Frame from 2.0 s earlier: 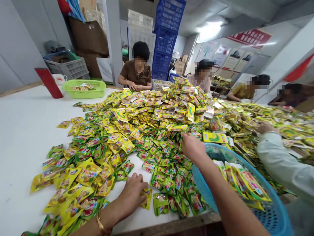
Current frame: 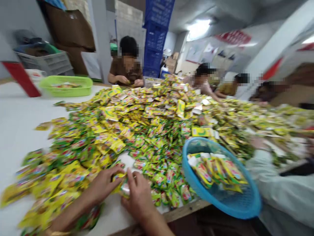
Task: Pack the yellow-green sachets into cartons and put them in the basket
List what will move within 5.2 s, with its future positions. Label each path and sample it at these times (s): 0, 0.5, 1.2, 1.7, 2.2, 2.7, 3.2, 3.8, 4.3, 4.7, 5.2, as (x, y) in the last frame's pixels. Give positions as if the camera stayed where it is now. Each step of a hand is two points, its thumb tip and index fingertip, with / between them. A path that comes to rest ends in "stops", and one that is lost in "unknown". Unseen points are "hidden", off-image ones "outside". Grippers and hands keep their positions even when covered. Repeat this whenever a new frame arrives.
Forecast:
yellow-green carton: (126, 187) (124, 187) (131, 184) (130, 188) (211, 170) stops
yellow-green carton: hidden hidden hidden hidden hidden hidden hidden (154, 110) (148, 160) (137, 173) (136, 171)
yellow-green sachets: (118, 180) (121, 175) (127, 177) hidden hidden hidden hidden hidden hidden hidden hidden
yellow-green sachets: hidden hidden hidden hidden hidden hidden hidden (129, 156) (122, 156) (123, 159) (123, 157)
left hand: (126, 177)/(129, 174) (130, 175)/(128, 172) (128, 177)/(133, 172) (131, 184)/(136, 188) (114, 159)/(121, 157) (129, 138)/(132, 131) (131, 142)/(134, 138) (134, 158)/(135, 154) (127, 153)/(124, 152) (127, 160)/(126, 156) (125, 157)/(124, 153)
right hand: (127, 196)/(128, 169) (121, 196)/(126, 170) (129, 190)/(130, 167) (129, 187)/(130, 167) (194, 155)/(209, 140) (151, 149)/(151, 140) (151, 142)/(152, 136) (158, 114)/(155, 112) (152, 155)/(148, 149) (136, 177)/(137, 161) (133, 175)/(133, 157)

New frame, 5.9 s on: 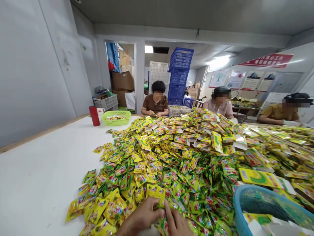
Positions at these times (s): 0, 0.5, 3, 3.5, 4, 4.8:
yellow-green carton: (163, 226) (165, 222) outside stops
yellow-green carton: hidden hidden (253, 155) (178, 208) (172, 201) (171, 217)
yellow-green sachets: hidden hidden (166, 203) (156, 184) (157, 183) (166, 199)
left hand: (161, 214)/(161, 215) (163, 209)/(157, 214) (167, 200)/(167, 195) (158, 184)/(157, 183) (161, 182)/(160, 181) (172, 197)/(171, 195)
right hand: (170, 218)/(166, 203) (165, 225)/(168, 198) (244, 164)/(249, 161) (185, 229)/(174, 215) (174, 218)/(174, 193) (170, 226)/(175, 199)

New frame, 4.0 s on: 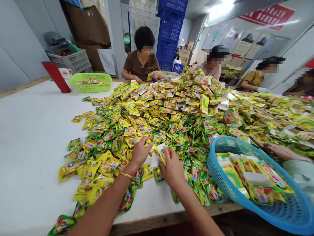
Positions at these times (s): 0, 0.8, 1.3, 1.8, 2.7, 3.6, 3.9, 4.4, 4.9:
yellow-green carton: (161, 154) (161, 164) (162, 167) (166, 165) (163, 165) hidden hidden hidden hidden
yellow-green carton: (204, 104) (204, 104) (204, 104) (204, 104) (204, 104) (204, 104) (204, 104) (206, 102) (192, 107)
yellow-green sachets: (148, 142) (157, 153) (158, 157) (162, 156) (160, 159) hidden hidden hidden hidden
yellow-green sachets: hidden hidden hidden hidden hidden (145, 167) (162, 172) (161, 161) (154, 149)
left hand: (152, 142)/(151, 141) (162, 151)/(161, 150) (161, 153)/(162, 156) (163, 159)/(167, 156) (162, 161)/(162, 167) (145, 168)/(145, 167) (159, 173)/(161, 173) (157, 163)/(161, 164) (153, 149)/(154, 148)

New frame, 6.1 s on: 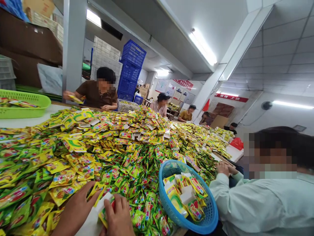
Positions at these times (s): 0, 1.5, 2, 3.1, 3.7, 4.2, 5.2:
yellow-green carton: (105, 210) (107, 210) (106, 209) (107, 209) (107, 203) (108, 210) (91, 227)
yellow-green sachets: (97, 191) (102, 199) (103, 200) (104, 196) (98, 185) (106, 197) hidden
left hand: (98, 188)/(97, 185) (106, 196)/(110, 192) (106, 197)/(110, 194) (107, 195)/(109, 189) (98, 186)/(99, 173) (106, 197)/(113, 189) (92, 215)/(97, 214)
right hand: (100, 232)/(104, 201) (99, 223)/(110, 196) (100, 223)/(111, 195) (109, 220)/(112, 194) (107, 210)/(113, 186) (106, 216)/(114, 191) (98, 220)/(98, 207)

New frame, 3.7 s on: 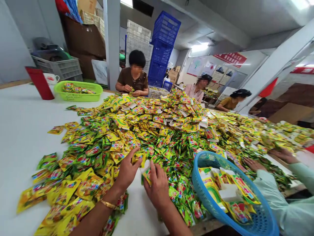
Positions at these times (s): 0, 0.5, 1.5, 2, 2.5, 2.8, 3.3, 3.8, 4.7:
yellow-green carton: (147, 173) (148, 179) (136, 184) (141, 182) (143, 184) (144, 178) (146, 181) (221, 165) (213, 171)
yellow-green sachets: (140, 157) (146, 168) hidden hidden hidden hidden hidden hidden hidden
left hand: (141, 158)/(140, 148) (147, 168)/(151, 164) (137, 178)/(140, 178) (138, 180)/(146, 168) (142, 182)/(151, 166) (144, 181)/(150, 162) (143, 182)/(151, 165) (142, 155)/(149, 151) (157, 165)/(152, 161)
right hand: (147, 178)/(151, 161) (146, 182)/(152, 165) (140, 183)/(141, 174) (139, 190)/(147, 171) (142, 187)/(149, 169) (142, 187)/(150, 167) (144, 188)/(146, 171) (211, 170)/(224, 159) (167, 138)/(166, 138)

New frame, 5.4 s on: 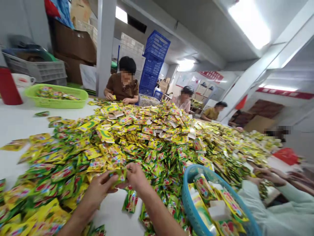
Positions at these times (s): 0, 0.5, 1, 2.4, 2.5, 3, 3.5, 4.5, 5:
yellow-green carton: hidden (138, 137) (138, 182) (131, 210) (130, 211) (128, 214) (130, 213) (134, 208) (167, 194)
yellow-green sachets: (119, 176) (113, 176) (110, 180) (122, 197) (121, 197) (123, 196) hidden hidden hidden
left hand: (123, 176)/(122, 174) (116, 176)/(112, 176) (117, 176)/(112, 176) (126, 198)/(129, 194) (124, 200)/(128, 198) (127, 197)/(129, 196) (128, 201)/(136, 188) (135, 199)/(137, 199) (125, 191)/(131, 185)
right hand: (122, 168)/(121, 172) (136, 135)/(141, 135) (142, 186)/(145, 168) (128, 215)/(129, 193) (127, 216)/(128, 194) (127, 217)/(128, 195) (126, 218)/(130, 193) (130, 213)/(135, 188) (165, 201)/(173, 179)

